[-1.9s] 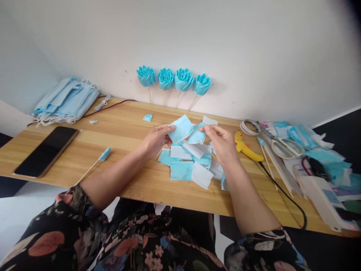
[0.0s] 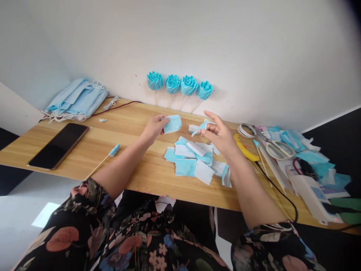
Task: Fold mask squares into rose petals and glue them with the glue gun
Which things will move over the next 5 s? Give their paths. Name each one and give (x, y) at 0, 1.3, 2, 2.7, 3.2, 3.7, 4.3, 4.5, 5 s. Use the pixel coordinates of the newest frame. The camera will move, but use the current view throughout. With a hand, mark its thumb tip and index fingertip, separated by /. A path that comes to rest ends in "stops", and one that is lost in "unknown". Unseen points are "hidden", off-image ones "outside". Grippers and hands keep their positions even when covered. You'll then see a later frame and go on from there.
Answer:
blue and white mask square: (172, 124) (190, 133) (193, 136) (189, 138) (190, 143) (195, 136) (187, 135) (193, 136) (195, 136)
left hand: (170, 120)/(171, 122) (187, 130)/(185, 131) (181, 125)/(182, 120) (189, 139)/(188, 120) (192, 139)/(187, 115) (193, 142)/(193, 132) (186, 131)/(183, 129) (190, 138)/(188, 137) (193, 139)/(195, 140)
right hand: (201, 131)/(204, 112) (204, 131)/(199, 121) (200, 134)/(201, 119) (202, 131)/(203, 115) (193, 136)/(194, 135) (203, 132)/(203, 132) (194, 141)/(192, 143) (203, 132)/(202, 132) (201, 132)/(201, 127)

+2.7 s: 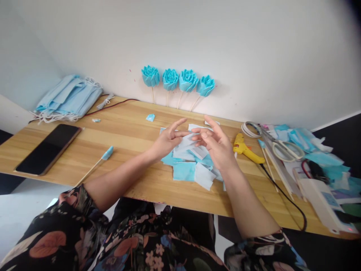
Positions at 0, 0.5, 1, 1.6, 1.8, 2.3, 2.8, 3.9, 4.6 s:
left hand: (188, 142)/(187, 119) (190, 141)/(186, 115) (192, 145)/(192, 132) (184, 133)/(181, 131) (188, 140)/(187, 139) (192, 141)/(194, 142) (194, 142)/(190, 147) (187, 134)/(185, 141) (188, 142)/(189, 133)
right hand: (202, 132)/(203, 115) (192, 138)/(193, 136) (202, 133)/(203, 134) (193, 144)/(191, 146) (202, 134)/(202, 134) (201, 134)/(201, 127) (202, 133)/(203, 123) (194, 138)/(194, 138) (195, 137)/(195, 123)

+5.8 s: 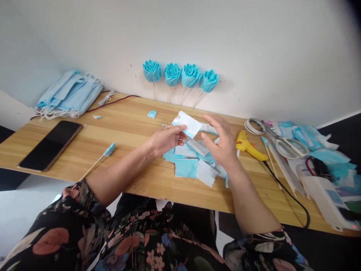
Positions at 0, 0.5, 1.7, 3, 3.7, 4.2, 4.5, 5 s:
blue and white mask square: (187, 124) (190, 127) (189, 128) (195, 128) (195, 138) (190, 141) (190, 141) (193, 138)
left hand: (188, 126)/(188, 132) (190, 131)/(186, 140) (191, 133)/(187, 141) (189, 130)/(188, 136) (192, 138)/(188, 145) (189, 133)/(183, 143) (193, 132)/(184, 143) (190, 132)/(188, 138)
right hand: (203, 133)/(203, 116) (194, 137)/(192, 139) (194, 136)/(192, 138) (194, 136)/(195, 134) (194, 134)/(194, 130) (197, 139)/(193, 137) (197, 139)/(192, 139) (199, 134)/(192, 133)

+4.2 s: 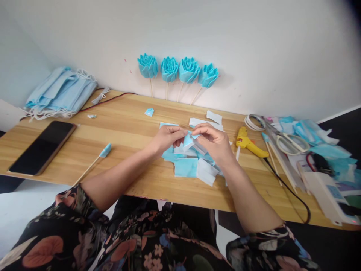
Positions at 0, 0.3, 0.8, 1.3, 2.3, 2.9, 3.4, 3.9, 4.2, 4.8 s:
blue and white mask square: (189, 140) (189, 140) (192, 137) (193, 134) (186, 138) (188, 138) (193, 137) (196, 131) (194, 133) (192, 128)
right hand: (196, 138)/(192, 136) (196, 137)/(191, 137) (198, 133)/(191, 132) (196, 132)/(192, 130) (192, 136)/(189, 136) (193, 132)/(191, 140) (188, 138)/(191, 143) (198, 130)/(200, 138) (195, 132)/(198, 140) (194, 134)/(196, 140)

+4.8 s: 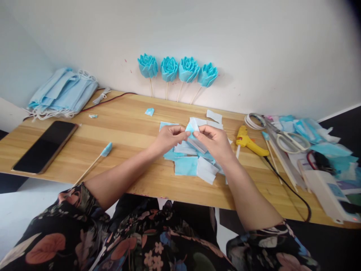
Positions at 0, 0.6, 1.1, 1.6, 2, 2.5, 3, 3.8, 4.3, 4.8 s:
left hand: (191, 133)/(185, 140) (190, 131)/(184, 139) (188, 131)/(184, 137) (187, 131)/(185, 133) (191, 132)/(187, 131) (189, 133)/(188, 131) (187, 134)/(189, 120) (188, 129)/(183, 135) stops
right hand: (193, 133)/(196, 138) (193, 133)/(193, 133) (193, 133)/(194, 134) (193, 134)/(194, 135) (193, 134)/(194, 134) (191, 135)/(189, 129) (195, 131)/(199, 136) (195, 131)/(196, 136) (195, 131)/(198, 137) (193, 132)/(199, 139)

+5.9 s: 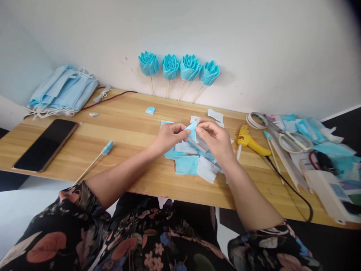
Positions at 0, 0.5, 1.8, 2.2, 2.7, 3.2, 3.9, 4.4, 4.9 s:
blue and white mask square: (193, 130) (193, 131) (194, 128) (193, 133) (194, 132) (193, 129) (187, 123) stops
yellow glue gun: (249, 141) (249, 141) (249, 141) (249, 141) (249, 141) (249, 141) (249, 141) (256, 137) (252, 106)
left hand: (191, 132)/(186, 138) (192, 132)/(187, 139) (195, 132)/(187, 137) (193, 132)/(186, 139) (192, 132)/(185, 138) (192, 133)/(188, 137) (187, 124)/(182, 130) (186, 122)/(180, 129) (188, 121)/(180, 129)
right hand: (196, 129)/(196, 131) (200, 126)/(197, 126) (194, 132)/(202, 139) (196, 129)/(198, 135) (201, 124)/(197, 128) (193, 133)/(192, 122) (263, 134)/(264, 118) (256, 142)/(259, 128) (252, 109)/(233, 112)

